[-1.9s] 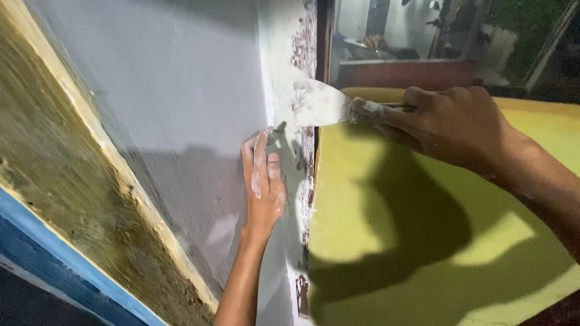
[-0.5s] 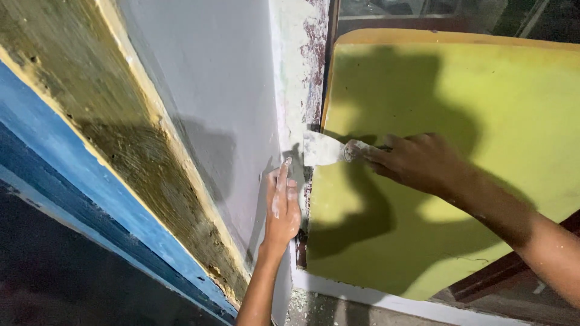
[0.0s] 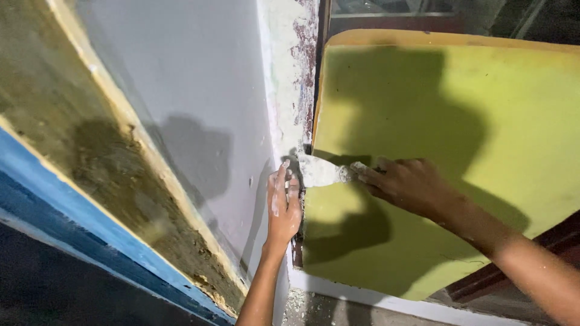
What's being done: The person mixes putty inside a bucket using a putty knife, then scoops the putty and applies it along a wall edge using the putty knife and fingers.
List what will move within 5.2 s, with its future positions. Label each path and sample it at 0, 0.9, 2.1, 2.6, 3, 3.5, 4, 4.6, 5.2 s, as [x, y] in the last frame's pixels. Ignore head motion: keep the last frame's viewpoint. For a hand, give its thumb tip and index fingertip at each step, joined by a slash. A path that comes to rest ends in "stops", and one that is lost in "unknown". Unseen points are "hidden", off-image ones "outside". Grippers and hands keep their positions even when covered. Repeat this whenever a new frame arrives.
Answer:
putty knife with yellow and black handle: [343, 173] [316, 203] outside outside outside outside outside outside outside
left hand: [294, 181]/[285, 162] [249, 236]/[239, 225] outside outside outside outside outside outside outside
right hand: [369, 190]/[360, 172] [343, 199]/[326, 184] [214, 300]/[182, 310] [185, 297]/[153, 309] outside outside outside outside outside

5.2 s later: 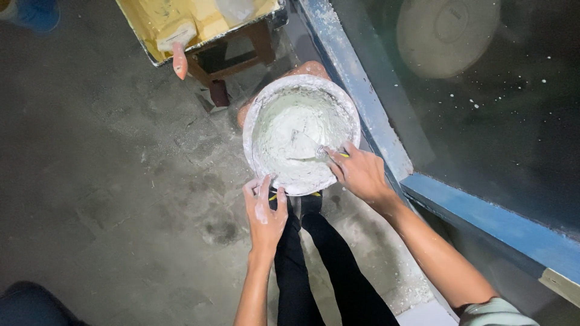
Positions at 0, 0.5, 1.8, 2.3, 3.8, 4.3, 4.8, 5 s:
putty knife with yellow and black handle: [321, 151] [332, 155] [362, 160] [415, 177] outside outside hidden hidden
left hand: [281, 190]/[268, 176] [278, 190]/[268, 175] [257, 166]/[258, 143] [292, 162]/[298, 130] outside outside outside outside
right hand: [329, 164]/[325, 150] [341, 165]/[338, 148] [373, 181]/[378, 155] [422, 204]/[436, 175] outside outside unknown

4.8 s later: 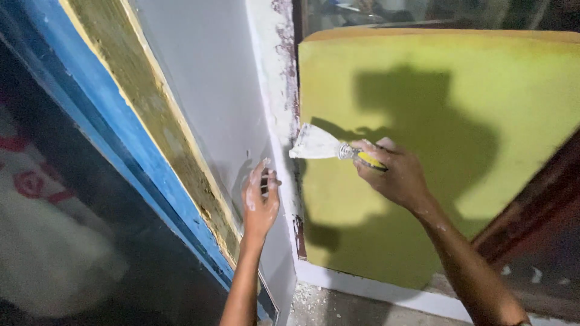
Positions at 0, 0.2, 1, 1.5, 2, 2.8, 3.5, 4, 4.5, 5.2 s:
putty knife with yellow and black handle: [343, 150] [328, 128] [303, 113] [299, 119] [298, 126] [307, 124] [308, 126] [309, 126] [295, 130] [299, 136]
left hand: [272, 175]/[263, 160] [262, 151]/[255, 134] [268, 142]/[257, 122] [278, 152]/[268, 127] [282, 153]/[269, 127] [284, 152]/[271, 131] [285, 155]/[273, 132] [284, 157]/[273, 134] [279, 166]/[264, 142] [278, 157]/[264, 137]
right hand: [356, 162]/[355, 140] [340, 145]/[339, 121] [314, 127]/[313, 111] [310, 134]/[307, 117] [310, 143]/[306, 127] [318, 138]/[315, 124] [319, 139]/[316, 125] [320, 141]/[315, 126] [311, 147]/[298, 132] [323, 155]/[305, 138]

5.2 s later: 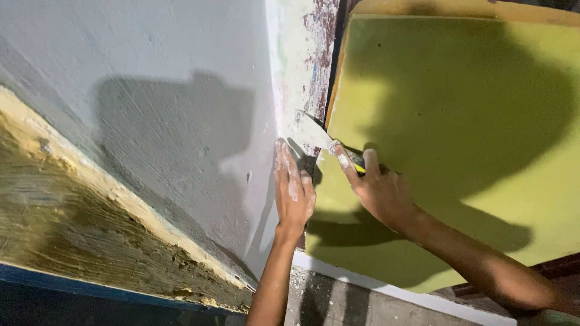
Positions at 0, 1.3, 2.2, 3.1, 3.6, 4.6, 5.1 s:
putty knife with yellow and black handle: [333, 146] [335, 148] [350, 150] [324, 147] [337, 143] [343, 151] [337, 146]
left hand: [302, 173]/[283, 146] [309, 173]/[289, 144] [314, 164]/[294, 130] [313, 163]/[302, 146] [308, 176]/[286, 144] [315, 168]/[294, 137] [311, 162]/[286, 131]
right hand: [364, 174]/[341, 150] [365, 178]/[347, 155] [379, 184]/[363, 155] [348, 182]/[330, 156] [360, 189]/[352, 157] [373, 181]/[358, 163] [369, 175]/[353, 157]

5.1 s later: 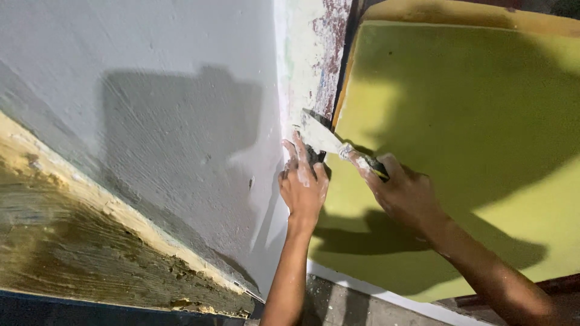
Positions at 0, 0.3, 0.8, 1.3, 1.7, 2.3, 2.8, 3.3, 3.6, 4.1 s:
putty knife with yellow and black handle: [344, 150] [338, 141] [341, 138] [349, 140] [340, 141] [340, 147] [343, 156] [339, 148] [339, 151] [342, 158]
left hand: [317, 165]/[292, 132] [312, 167]/[293, 136] [314, 168]/[290, 134] [312, 166]/[287, 134] [309, 167]/[290, 138] [310, 171]/[289, 141] [302, 168]/[279, 141] [308, 174]/[286, 147] [314, 172]/[304, 136] [302, 165]/[298, 148]
right hand: [377, 182]/[361, 162] [374, 173]/[355, 157] [376, 168]/[351, 145] [383, 173]/[359, 150] [370, 171]/[348, 147] [371, 177]/[348, 153] [377, 186]/[354, 164] [377, 176]/[346, 151] [376, 180]/[347, 155] [369, 191]/[356, 173]

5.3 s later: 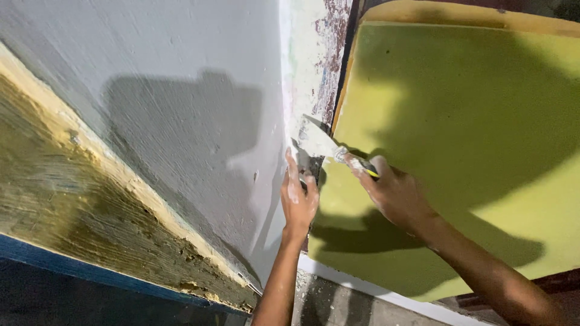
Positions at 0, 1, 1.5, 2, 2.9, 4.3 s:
putty knife with yellow and black handle: [340, 154] [342, 155] [336, 153] [335, 155] [339, 176] [342, 148]
left hand: [307, 172]/[286, 152] [309, 175]/[287, 152] [312, 182]/[289, 150] [311, 179]/[289, 153] [288, 171]/[308, 166] [310, 163]/[292, 134]
right hand: [370, 183]/[354, 162] [374, 183]/[350, 160] [370, 177]/[343, 155] [363, 184]/[343, 163] [374, 209]/[356, 192] [376, 179]/[346, 153]

